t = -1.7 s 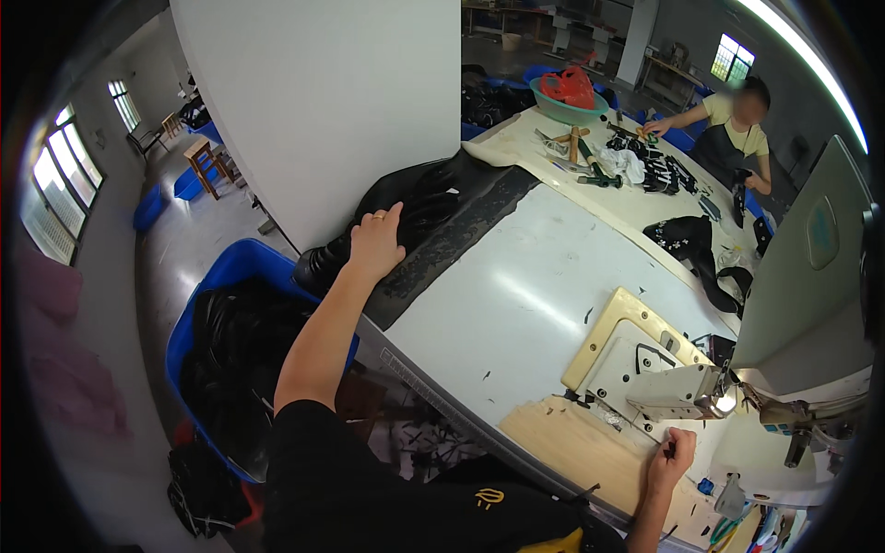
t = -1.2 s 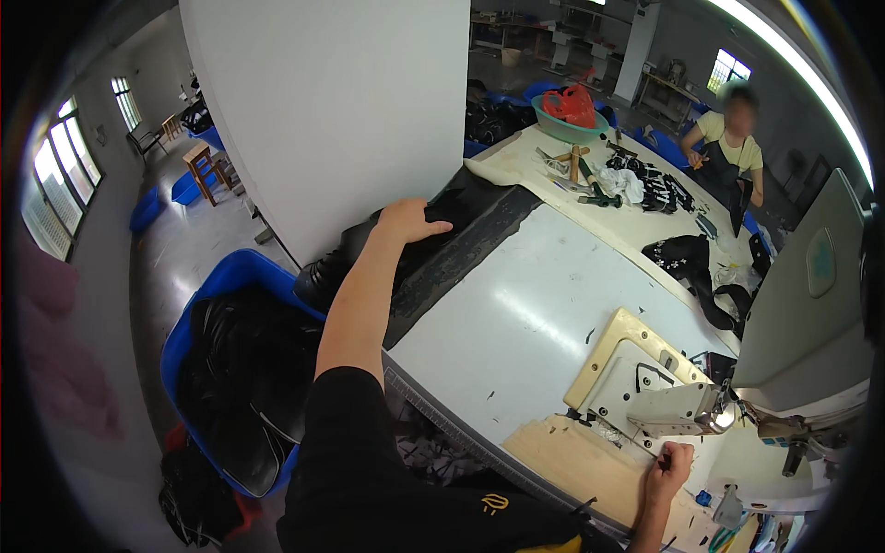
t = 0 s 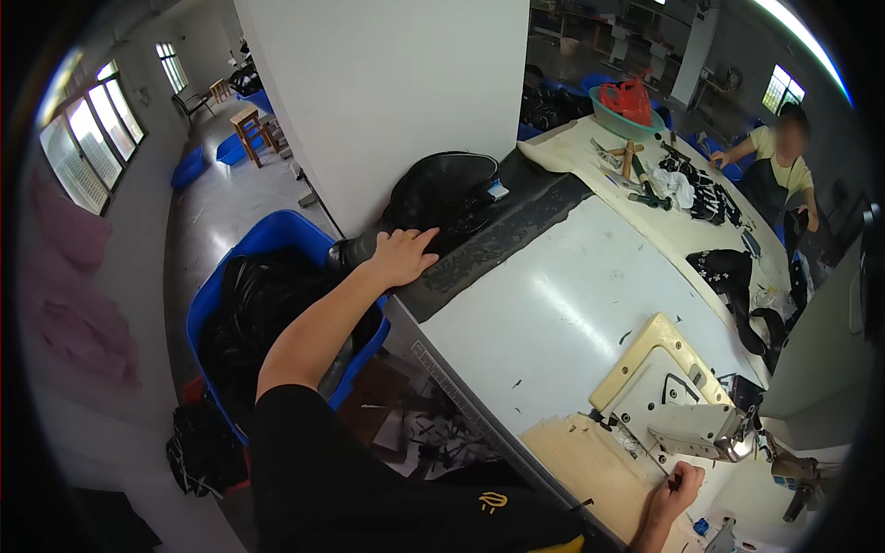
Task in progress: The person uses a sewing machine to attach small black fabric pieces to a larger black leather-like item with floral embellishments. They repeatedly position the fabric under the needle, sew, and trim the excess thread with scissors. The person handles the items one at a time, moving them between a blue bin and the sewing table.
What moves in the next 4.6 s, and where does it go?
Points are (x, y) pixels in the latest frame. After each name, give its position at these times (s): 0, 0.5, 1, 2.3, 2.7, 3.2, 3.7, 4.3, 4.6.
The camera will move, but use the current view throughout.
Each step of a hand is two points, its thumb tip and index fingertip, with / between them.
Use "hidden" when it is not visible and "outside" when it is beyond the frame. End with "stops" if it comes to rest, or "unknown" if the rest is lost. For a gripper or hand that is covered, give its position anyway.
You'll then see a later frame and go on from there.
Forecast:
black thread snips: (673, 480) (674, 482) (759, 369) (757, 366) (777, 351) (814, 317) hidden hidden hidden
black shoe upper with metal flowers: (744, 307) (744, 307) (758, 300) (655, 319) (649, 319) (624, 318) (686, 324) (692, 329) (684, 369)
black shoe upper with metal flowers: hidden hidden (794, 337) (766, 337) (766, 338) (696, 324) (631, 344) (627, 347) (625, 358)
black shoe upper with metal flowers: (716, 268) (716, 268) (716, 268) (716, 268) (716, 268) (716, 268) (715, 290) (741, 236) (658, 264)
black shoe upper with metal flowers: hidden hidden hidden (730, 247) (730, 247) (730, 247) (730, 247) (723, 281) (720, 292)
left hand: (437, 260)/(432, 228) (518, 239)/(504, 197) (624, 330)/(629, 306) (618, 285)/(618, 249) (590, 255)/(594, 241) (583, 234)/(591, 238) (599, 242)/(605, 248) (588, 232)/(592, 232) (595, 237)/(601, 234)
right hand: (675, 478)/(679, 468) (675, 479)/(680, 471) (747, 362)/(762, 351) (764, 368)/(766, 355) (778, 364)/(778, 362) (798, 305)/(789, 296) (724, 281)/(720, 276) (760, 300)/(752, 288) (737, 283)/(731, 283)

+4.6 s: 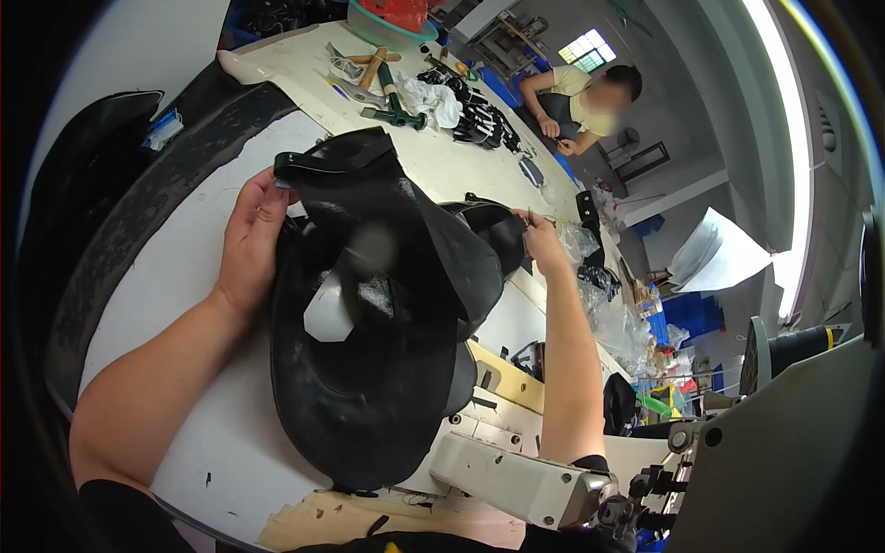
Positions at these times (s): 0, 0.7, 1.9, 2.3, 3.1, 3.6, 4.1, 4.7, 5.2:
black thread snips: hidden hidden outside outside outside outside outside (558, 552) (557, 551)
black shoe upper with metal flowers: (463, 366) (464, 330) (487, 432) (487, 432) (487, 432) (487, 432) (487, 432) hidden hidden
black shoe upper with metal flowers: (362, 366) (367, 361) (444, 501) stops
black shoe upper with metal flowers: (394, 214) (414, 205) (435, 296) (435, 296) (435, 296) (435, 296) (435, 296) hidden hidden
black shoe upper with metal flowers: (495, 232) (557, 209) outside outside outside outside outside (546, 541) (549, 536)
left hand: (272, 184)/(293, 174) (296, 189)/(303, 176) outside outside outside outside outside (520, 540)/(546, 545) (524, 534)/(554, 541)
right hand: (520, 221)/(511, 219) (565, 220)/(569, 211) outside outside outside outside outside (561, 527)/(585, 519) (560, 523)/(588, 511)

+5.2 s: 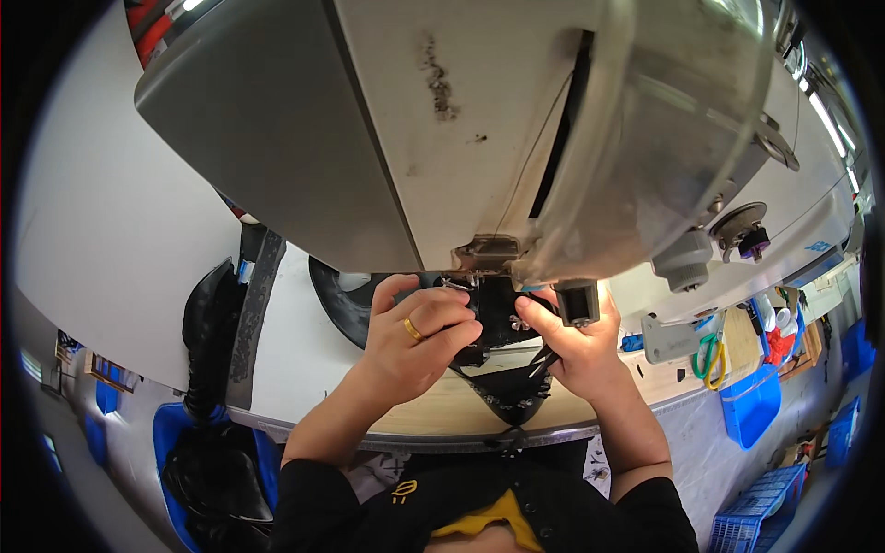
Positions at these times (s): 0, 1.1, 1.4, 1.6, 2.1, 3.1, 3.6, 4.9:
black thread snips: (542, 361) (543, 349) (544, 334) (543, 330) (540, 313) (542, 306) (538, 319) (538, 301)
left hand: (459, 334)/(475, 331) (455, 332)/(477, 329) (453, 324)/(473, 315) (454, 328)/(473, 319) (462, 320)/(468, 306) (467, 317)/(466, 304) (464, 305)/(454, 302) (464, 303)/(468, 295)
right hand: (541, 333)/(520, 302) (537, 316)/(519, 297) (545, 319)/(529, 289) (548, 316)/(531, 284) (547, 294)/(540, 283) (551, 292)/(543, 277) (544, 313)/(527, 275) (548, 283)/(540, 274)

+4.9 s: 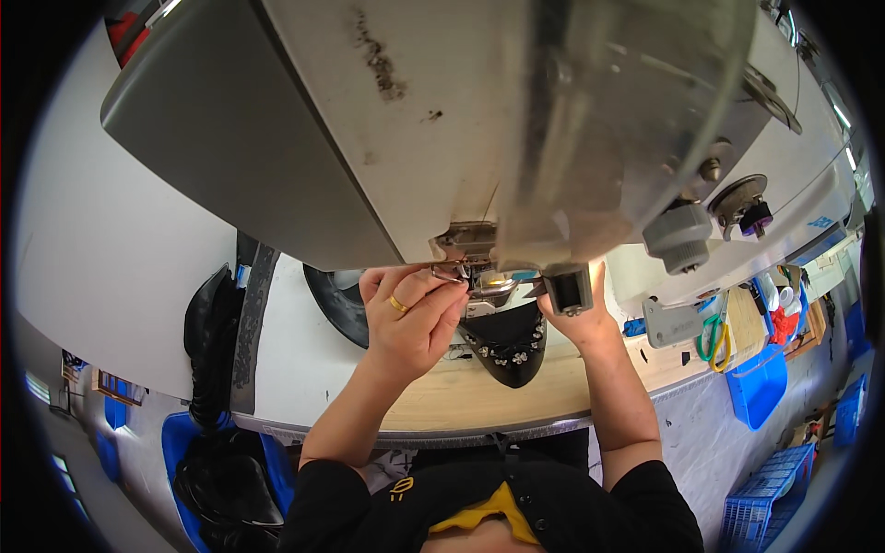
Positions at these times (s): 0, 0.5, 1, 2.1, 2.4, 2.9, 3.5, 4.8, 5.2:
black thread snips: (536, 289) (536, 282) (540, 288) (495, 372) (524, 345) (530, 342) (534, 314) (539, 279) (551, 269)
black shoe upper with metal flowers: (505, 329) (496, 329) (488, 327) (446, 307) (484, 308) (482, 306) (485, 293) (475, 268) (418, 261)
left hand: (460, 295)/(463, 287) (420, 205)/(423, 187) (439, 213)/(442, 195) (413, 276)/(413, 267) (452, 331)/(467, 332) (451, 334)/(463, 329) (450, 320)/(469, 304) (437, 270)/(440, 267) (397, 211)/(396, 196)
right hand: (545, 271)/(537, 262) (543, 279)/(524, 249) (541, 272)/(533, 261) (479, 334)/(475, 309) (529, 322)/(507, 291) (523, 313)/(498, 277) (539, 298)/(517, 267) (544, 265)/(535, 246) (543, 252)/(548, 246)

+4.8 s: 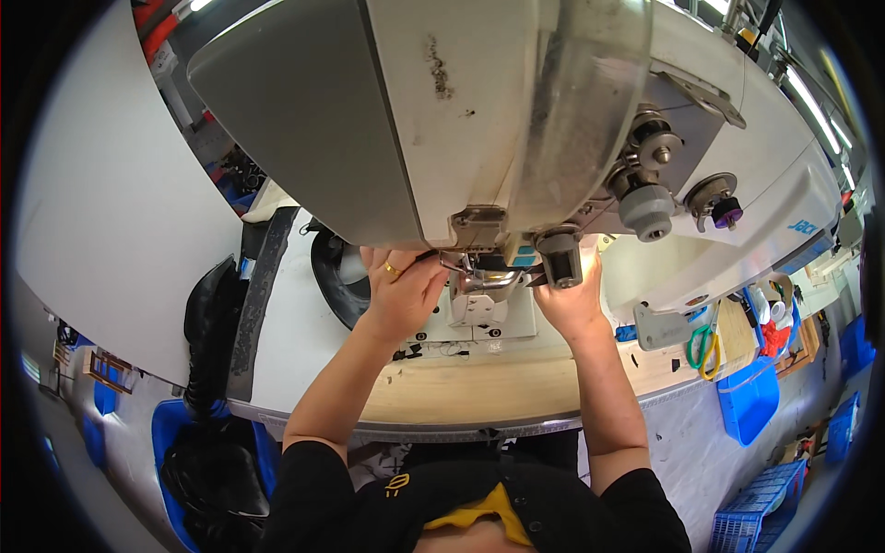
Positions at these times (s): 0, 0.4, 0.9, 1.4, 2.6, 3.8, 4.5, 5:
black thread snips: (535, 279) (546, 271) (560, 317) (567, 358) (489, 378) (529, 359) (532, 332) (532, 335)
black shoe upper with metal flowers: (339, 276) (339, 276) (339, 276) (339, 276) (381, 378) (476, 351) (485, 329) (486, 331)
black shoe upper with metal flowers: (477, 263) (425, 256) (273, 330) (266, 311) (260, 326) stops
left hand: (440, 267)/(444, 263) (406, 211)/(406, 196) (223, 344)/(217, 349) (245, 286)/(231, 278) (394, 328)/(380, 326) (435, 347)/(464, 347) (442, 313)/(466, 303) (442, 315)/(468, 305)
right hand: (540, 267)/(533, 248) (540, 255)/(545, 250) (551, 305)/(546, 290) (562, 344)/(559, 335) (461, 359)/(462, 320) (537, 348)/(517, 313) (540, 319)/(508, 282) (535, 316)/(509, 282)

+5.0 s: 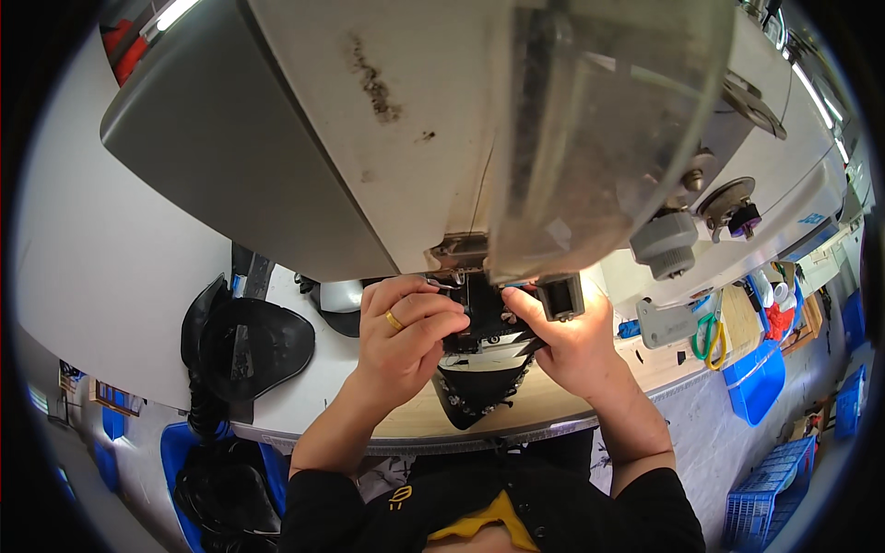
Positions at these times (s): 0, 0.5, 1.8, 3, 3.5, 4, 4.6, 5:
black thread snips: (532, 346) (533, 340) (529, 292) (510, 334) (510, 330) (512, 327) (506, 359) (508, 348)
black shoe upper with metal flowers: (484, 346) (485, 344) (489, 332) (453, 304) (457, 304) (445, 302) (473, 311) (474, 309)
left hand: (437, 331)/(463, 320) (438, 332)/(462, 323) (459, 308)/(460, 297) (424, 280)/(418, 253) (421, 272)/(411, 244) (394, 272)/(401, 248) (445, 346)/(459, 339) (445, 341)/(460, 329)
right hand: (535, 325)/(505, 293) (533, 315)/(508, 286) (531, 274)/(528, 272) (505, 321)/(482, 280) (499, 314)/(479, 282) (499, 317)/(485, 289) (521, 341)/(494, 305) (519, 334)/(489, 300)

